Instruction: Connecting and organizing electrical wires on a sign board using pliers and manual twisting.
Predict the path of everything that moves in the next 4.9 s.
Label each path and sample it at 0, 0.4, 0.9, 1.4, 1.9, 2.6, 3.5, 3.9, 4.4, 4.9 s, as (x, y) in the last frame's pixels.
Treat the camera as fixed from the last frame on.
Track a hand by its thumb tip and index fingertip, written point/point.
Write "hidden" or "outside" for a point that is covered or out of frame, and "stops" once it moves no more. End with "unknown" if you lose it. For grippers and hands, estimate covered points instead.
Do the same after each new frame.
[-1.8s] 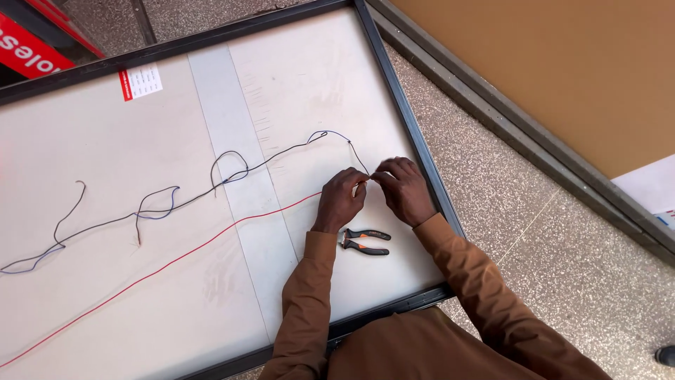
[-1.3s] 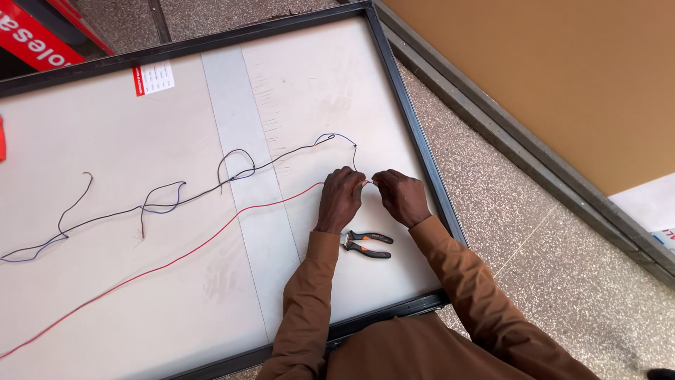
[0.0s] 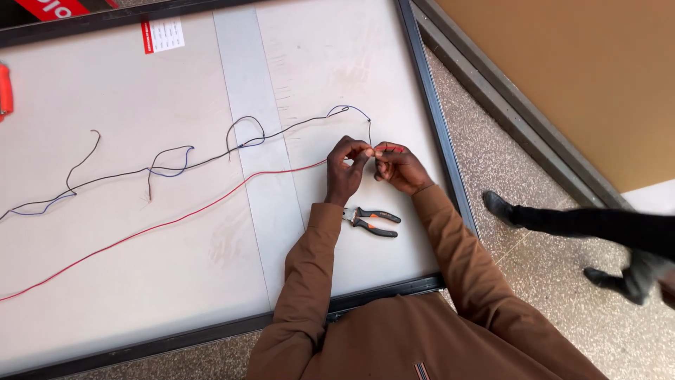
left hand: (372, 150)/(372, 149) (366, 159)/(369, 159) (363, 160)/(368, 160) (371, 164)/(371, 163) (370, 156)/(371, 156) (373, 159)/(377, 163) (375, 161)/(379, 164) (373, 156)/(376, 155) (376, 158)/(376, 160) (374, 159)/(376, 162)
right hand: (376, 154)/(373, 152) (374, 167)/(371, 166) (375, 177)/(370, 160) (378, 162)/(376, 161) (378, 159)/(376, 154) (380, 163)/(377, 172) (384, 157)/(381, 165) (391, 147)/(388, 141) (387, 159)/(385, 155) (391, 166)/(382, 161)

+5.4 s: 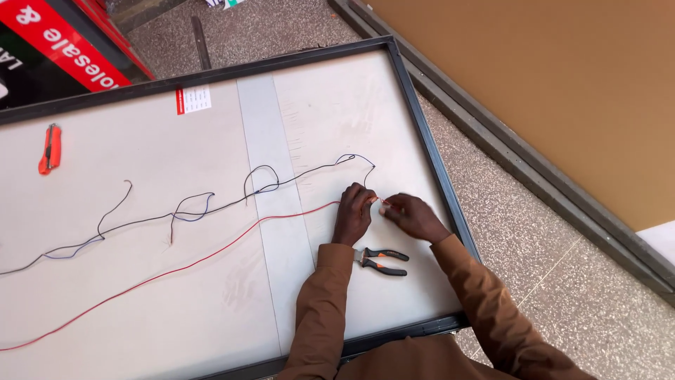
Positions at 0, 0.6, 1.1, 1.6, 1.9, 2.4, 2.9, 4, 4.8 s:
right hand: (386, 212)/(384, 205) (386, 192)/(386, 196) (393, 200)/(387, 194) (380, 197)/(377, 197) (379, 198)/(373, 203) (378, 195)/(380, 195) stops

